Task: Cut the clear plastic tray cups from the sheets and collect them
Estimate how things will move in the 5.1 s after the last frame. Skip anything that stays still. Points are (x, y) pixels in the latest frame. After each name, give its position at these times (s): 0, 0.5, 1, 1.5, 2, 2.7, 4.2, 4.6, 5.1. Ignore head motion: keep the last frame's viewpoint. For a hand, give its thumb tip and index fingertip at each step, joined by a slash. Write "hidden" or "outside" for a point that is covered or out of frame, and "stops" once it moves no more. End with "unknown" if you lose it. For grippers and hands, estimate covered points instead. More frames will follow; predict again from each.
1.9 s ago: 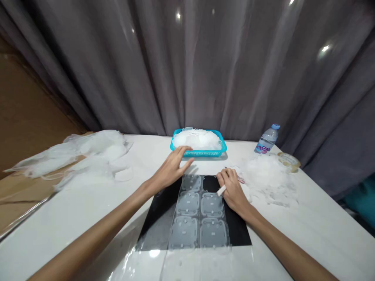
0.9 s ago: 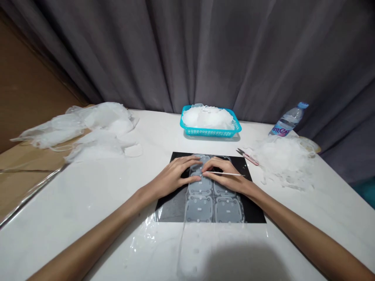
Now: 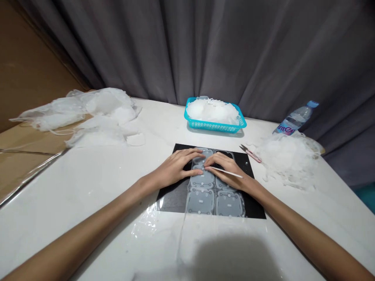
white craft knife: (225, 172) (225, 173) (227, 177) (240, 154) (248, 151) (215, 176) (215, 175) (231, 174) (222, 177)
clear plastic tray cup: (202, 156) (202, 156) (202, 156) (216, 146) (202, 150) (197, 155) (196, 160) (195, 166) (195, 166)
left hand: (203, 173)/(206, 157) (203, 172)/(206, 157) (203, 173)/(207, 157) (203, 172)/(202, 146) (205, 152)/(205, 152) (208, 154)/(207, 156) (206, 163)/(196, 163) (203, 173)/(198, 167) (208, 168)/(198, 167)
right hand: (208, 169)/(206, 170) (208, 169)/(207, 171) (210, 169)/(206, 171) (226, 140)/(221, 142) (220, 142)/(211, 141) (204, 165)/(207, 163) (214, 162)/(213, 165) (221, 167)/(218, 165) (208, 168)/(210, 171)

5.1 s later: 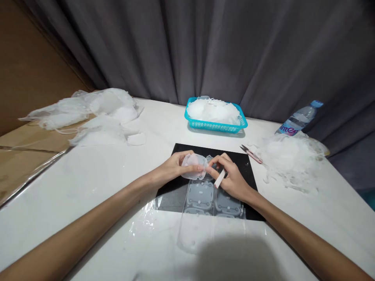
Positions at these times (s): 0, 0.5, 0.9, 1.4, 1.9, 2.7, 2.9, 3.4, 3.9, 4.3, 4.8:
white craft knife: (220, 178) (223, 179) (229, 179) (222, 183) (231, 160) (227, 198) (228, 204) (230, 206) (233, 198) (234, 202) (241, 188)
clear plastic tray cup: (194, 166) (195, 169) (197, 170) (191, 172) (190, 175) (204, 178) (206, 180) (211, 190) (208, 189) (205, 188) (220, 169)
left hand: (206, 169)/(197, 167) (207, 170)/(203, 164) (208, 169)/(207, 169) (201, 175)/(201, 170) (199, 177)/(197, 171) (208, 181)/(201, 183) (210, 184)/(201, 184) (210, 185)/(199, 183) (210, 184)/(206, 173) (196, 194)/(192, 177) (214, 165)/(211, 164)
right hand: (207, 168)/(209, 171) (208, 168)/(210, 174) (212, 167)/(213, 173) (216, 167)/(216, 171) (225, 149)/(227, 149) (215, 181)/(212, 178) (217, 183)/(216, 181) (219, 184)/(216, 180) (217, 182)/(216, 180) (219, 181)/(218, 184) (228, 171)/(233, 165)

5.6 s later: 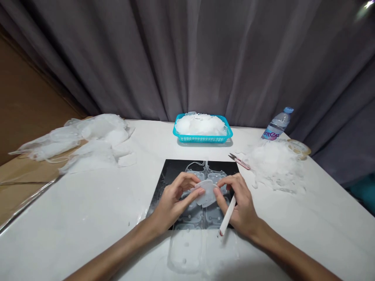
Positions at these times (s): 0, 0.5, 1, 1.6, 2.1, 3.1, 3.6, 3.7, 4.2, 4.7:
white craft knife: (228, 215) (229, 214) (229, 213) (226, 216) (225, 217) (221, 201) (227, 195) (238, 190) (242, 185) (242, 191)
clear plastic tray cup: (206, 193) (203, 195) (206, 188) (206, 190) (206, 191) (195, 163) hidden hidden hidden hidden
left hand: (202, 190)/(198, 183) (201, 190)/(194, 180) (197, 187)/(191, 181) (195, 194)/(198, 192) (195, 196)/(201, 195) (191, 166)/(189, 171) (202, 136)/(201, 129) (210, 163)/(208, 158) (216, 200)/(217, 174) (217, 199)/(218, 176)
right hand: (218, 188)/(218, 188) (217, 189)/(217, 189) (218, 188)/(216, 188) (214, 192)/(213, 181) (217, 190)/(211, 189) (217, 180)/(217, 171) (221, 175)/(216, 174) (227, 172)/(220, 173) (222, 186)/(222, 185) (221, 191)/(222, 194)

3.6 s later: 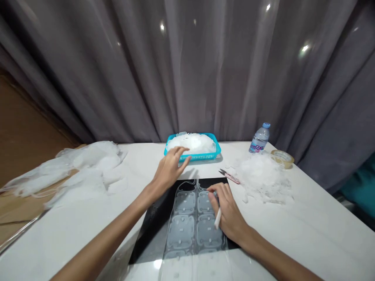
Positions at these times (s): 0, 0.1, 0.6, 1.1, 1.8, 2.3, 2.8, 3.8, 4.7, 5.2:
white craft knife: (219, 215) (228, 209) (233, 203) (232, 209) (232, 221) (240, 234) (242, 194) (219, 214) (219, 222) (218, 216)
clear plastic tray cup: (206, 202) (206, 202) (206, 202) (206, 202) (206, 202) (206, 202) (205, 185) (195, 192) (194, 199) (190, 203)
left hand: (192, 157)/(191, 150) (200, 184)/(199, 179) (209, 222)/(209, 194) (209, 221)/(211, 195) (209, 221)/(211, 196) (209, 220)/(210, 194) (210, 209)/(198, 174) (202, 196)/(200, 188) (201, 208)/(196, 200) (195, 210)/(196, 200)
right hand: (211, 194)/(207, 194) (216, 191)/(210, 193) (213, 206)/(214, 205) (213, 211)/(214, 214) (214, 214)/(210, 217) (214, 211)/(207, 209) (219, 182)/(214, 182) (203, 204)/(203, 193) (206, 209)/(206, 211) (209, 209)/(205, 195)

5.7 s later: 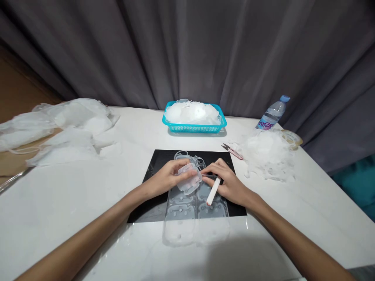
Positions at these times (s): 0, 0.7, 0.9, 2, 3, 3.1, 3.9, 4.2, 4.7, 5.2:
white craft knife: (214, 190) (225, 171) (228, 169) (217, 190) (236, 178) (232, 178) (215, 176) (213, 180) (213, 185) (234, 156)
clear plastic sheet of tray cups: (196, 203) (208, 193) (207, 193) (206, 197) (205, 197) stops
clear plastic tray cup: (189, 179) (187, 180) (187, 178) (188, 169) hidden hidden hidden hidden hidden hidden
clear plastic tray cup: (192, 164) (192, 164) (192, 164) (192, 164) (192, 164) (192, 164) (192, 164) (192, 164) (192, 164) (211, 146)
left hand: (199, 172)/(194, 178) (197, 176)/(191, 179) (197, 174)/(189, 177) (195, 162)/(185, 163) (194, 192)/(196, 167) (193, 189)/(196, 166) (192, 184)/(193, 161) (193, 182)/(194, 163) (192, 182)/(195, 162) (191, 182)/(190, 155)
right hand: (204, 179)/(200, 177) (223, 160)/(221, 151) (227, 157)/(226, 149) (211, 170)/(207, 166) (213, 167)/(211, 175) (209, 171)/(209, 176) (196, 177)/(195, 178) (196, 178)/(193, 181) (196, 179)/(190, 177) (219, 143)/(215, 143)

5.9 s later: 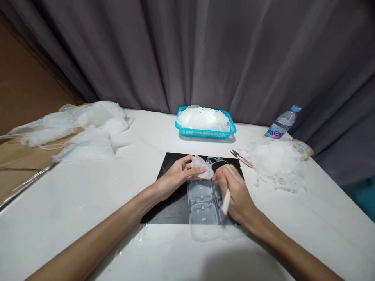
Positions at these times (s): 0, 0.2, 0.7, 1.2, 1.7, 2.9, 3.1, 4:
white craft knife: (226, 201) (219, 189) (220, 194) (225, 190) (223, 188) (227, 176) (235, 170) (228, 212)
clear plastic sheet of tray cups: (216, 201) (216, 202) (217, 202) (217, 202) (215, 202) (219, 199) (223, 198) (213, 200)
clear plastic tray cup: (202, 167) (202, 168) (202, 170) (202, 169) (198, 171) (190, 182) (165, 191) (199, 180)
left hand: (208, 169)/(204, 165) (209, 173)/(203, 170) (210, 172)/(199, 170) (209, 171)/(199, 170) (208, 174)/(197, 172) (196, 195)/(193, 187) (174, 198)/(184, 184) (202, 186)/(202, 175)
right hand: (218, 175)/(215, 183) (210, 175)/(217, 176) (213, 180)/(213, 168) (210, 179)/(217, 166) (221, 179)/(218, 167) (226, 170)/(228, 172) (232, 166)/(234, 169) (213, 186)/(210, 184)

